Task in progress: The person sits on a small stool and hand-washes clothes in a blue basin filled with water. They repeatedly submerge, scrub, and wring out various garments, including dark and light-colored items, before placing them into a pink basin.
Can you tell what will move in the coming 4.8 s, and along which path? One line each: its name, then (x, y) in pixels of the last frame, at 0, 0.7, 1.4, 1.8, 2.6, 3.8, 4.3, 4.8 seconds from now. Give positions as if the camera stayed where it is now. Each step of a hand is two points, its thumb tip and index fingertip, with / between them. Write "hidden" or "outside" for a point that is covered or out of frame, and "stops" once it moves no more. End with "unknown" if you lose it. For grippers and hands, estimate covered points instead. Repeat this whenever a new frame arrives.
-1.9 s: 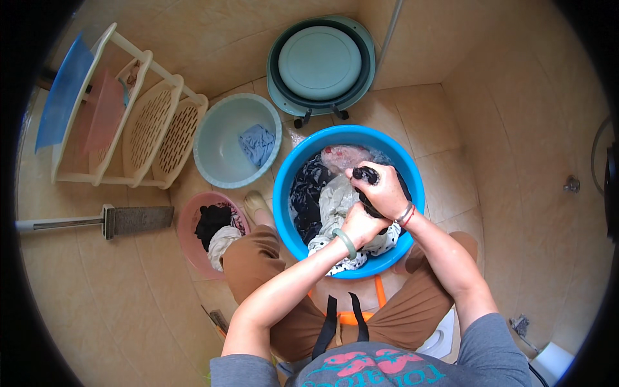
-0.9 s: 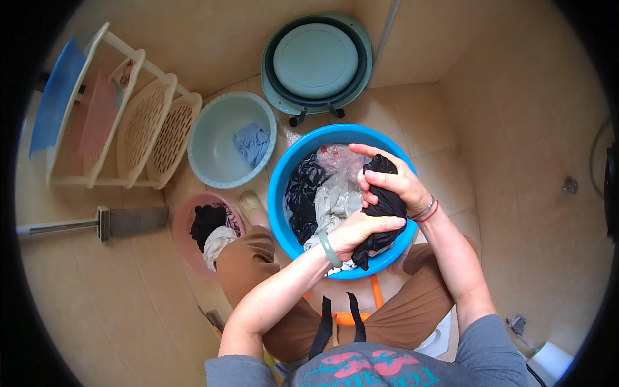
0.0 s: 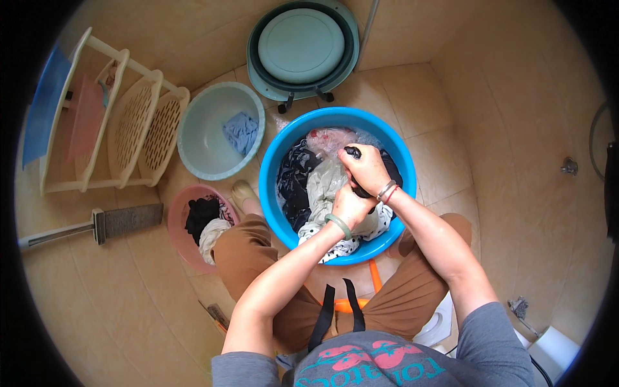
black garment: (359, 179) (342, 148) (252, 145) (187, 214) (201, 217) (205, 210) stops
left hand: (379, 197)/(365, 187) (353, 164)/(330, 141) (221, 134)/(230, 120) (162, 216)/(179, 202) (177, 225)/(189, 231) (304, 219)/(301, 214) (304, 227)/(301, 225) (284, 193)/(278, 188)
right hand: (339, 153)/(346, 167) (366, 136)/(353, 139) (252, 141)/(249, 108) (178, 210)/(185, 195) (200, 204)/(206, 204) (366, 214)/(364, 210) (366, 205)/(372, 180) (349, 231)/(353, 216)

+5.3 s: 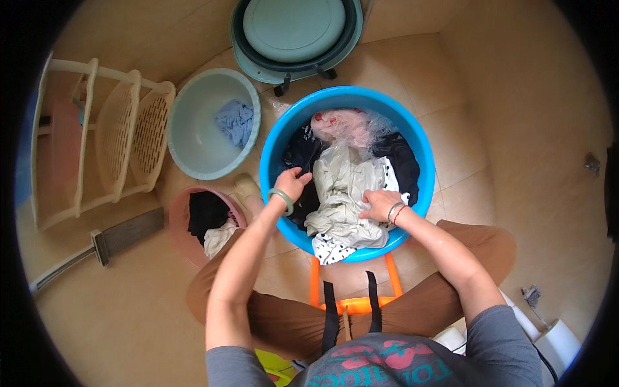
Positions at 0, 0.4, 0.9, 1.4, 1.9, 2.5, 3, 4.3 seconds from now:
navy garment with blue trim: (303, 164) (318, 172) (345, 147) (369, 155) (367, 154) (359, 176) (362, 180) (336, 176)
left hand: (309, 175)/(298, 167) (330, 159)/(324, 169) (317, 126)/(317, 132) (347, 167)/(348, 166) (279, 146)/(283, 147) (364, 176)/(371, 177) (355, 183)/(350, 179) (336, 180)/(344, 188)
right hand: (362, 216)/(366, 199) (326, 188)/(333, 146) (370, 158)/(371, 142) (387, 146)/(376, 152) (456, 123)/(444, 134) (384, 180)/(379, 182) (396, 184)/(389, 182) (333, 216)/(341, 216)

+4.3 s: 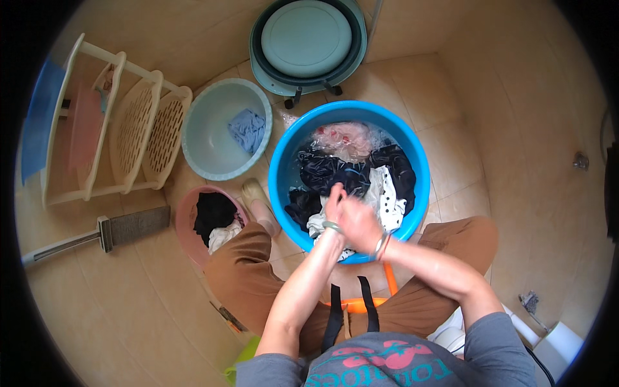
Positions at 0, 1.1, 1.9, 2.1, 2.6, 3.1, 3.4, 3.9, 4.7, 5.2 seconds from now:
navy garment with blue trim: (339, 178) (362, 191) (365, 183) (364, 179) (364, 178) (355, 179) (376, 179) (343, 183) (359, 179) (368, 196)
left hand: (338, 184)/(345, 191) (350, 178)/(358, 171) (369, 187)/(371, 192) (386, 216)/(386, 210) (346, 185)/(344, 177) (330, 157)/(332, 143) (353, 192)/(344, 175) (325, 159)/(329, 147) (337, 170)/(345, 174) (354, 172)/(364, 176)
right hand: (335, 212)/(342, 213) (334, 231)/(337, 225) (375, 162)/(371, 170) (371, 156)/(367, 154) (386, 155)/(378, 148) (377, 186)/(377, 173) (398, 152)/(399, 151) (350, 203)/(345, 188) (333, 195)/(341, 197) (360, 160)/(367, 170)

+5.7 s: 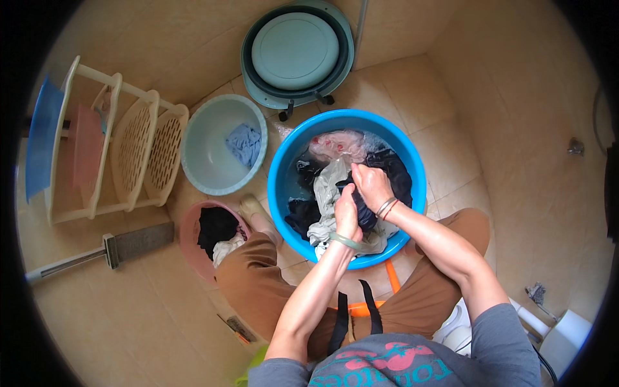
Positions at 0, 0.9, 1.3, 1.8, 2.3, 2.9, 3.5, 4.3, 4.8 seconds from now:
navy garment with blue trim: (360, 203) (365, 187) (357, 195) (350, 197) (345, 195) (355, 195) (353, 198) (340, 197) (342, 186)
left hand: (350, 185)/(358, 186) (334, 192)/(332, 204) (342, 213)/(338, 211) (343, 199)/(334, 175) (325, 177)/(339, 170) (345, 182)/(347, 196) (328, 163)/(332, 194) (317, 175)/(330, 173) (324, 187)/(328, 197)
right hand: (353, 168)/(359, 178) (398, 191)/(408, 196) (393, 203)/(394, 200) (376, 191)/(375, 178) (318, 242)/(324, 233) (352, 169)/(356, 176) (359, 185)/(358, 161) (318, 247)/(311, 231) (325, 206)/(330, 207)

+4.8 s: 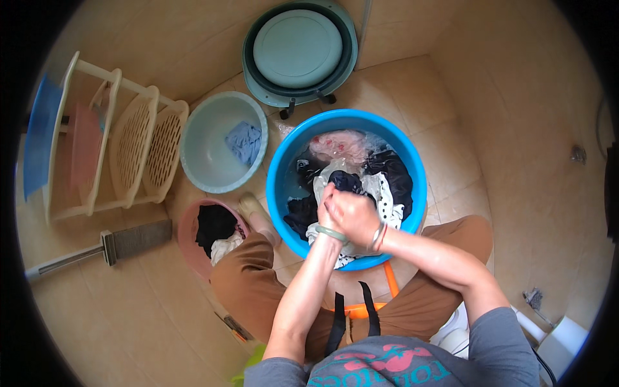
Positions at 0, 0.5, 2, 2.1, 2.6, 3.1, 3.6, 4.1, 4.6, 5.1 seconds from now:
navy garment with blue trim: (346, 186) (352, 189) (345, 185) (342, 185) (341, 194) (349, 191) (359, 178) (352, 191) (355, 179) (339, 167)
left hand: (328, 186)/(332, 196) (331, 183)/(341, 187) (314, 187)/(318, 175) (301, 181)/(306, 167) (317, 166)/(331, 161) (333, 176)/(342, 184) (334, 181)/(341, 189) (326, 175)/(341, 183) (332, 184)/(340, 191) (316, 159)/(316, 161)
right hand: (328, 206)/(334, 207) (329, 216)/(336, 216) (370, 192)/(371, 161) (377, 187)/(376, 172) (320, 232)/(325, 222) (331, 211)/(339, 210) (337, 194)/(343, 193) (328, 223)/(334, 215) (336, 193)/(341, 192) (354, 148)/(353, 146)

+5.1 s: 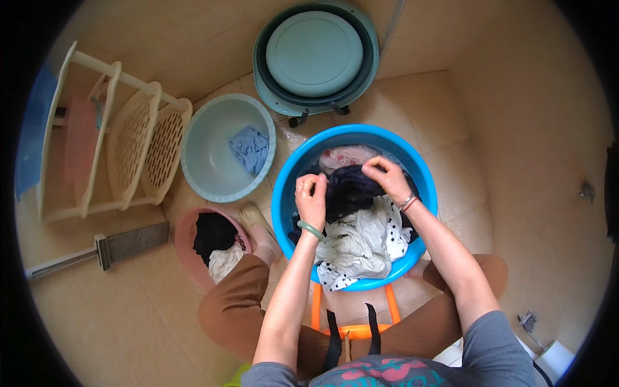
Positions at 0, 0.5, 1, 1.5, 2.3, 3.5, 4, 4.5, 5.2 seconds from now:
navy garment with blue trim: (348, 190) (336, 195) (338, 193) (330, 198) (345, 205) (352, 204) (356, 207) (340, 190) (356, 200)
left hand: (324, 180)/(324, 181) (334, 201)/(333, 181) (330, 186)/(329, 178) (310, 188)/(314, 181) (327, 189)/(332, 191) (342, 186)/(346, 176) (341, 191)/(347, 189) (340, 188)/(324, 186) (344, 192)/(344, 182)
right hand: (366, 170)/(365, 168) (344, 196)/(338, 178) (341, 190)/(341, 188) (346, 218)/(335, 207) (351, 178)/(355, 177) (338, 246)/(336, 236) (350, 185)/(353, 186) (355, 194)/(349, 179) (336, 238)/(333, 228)

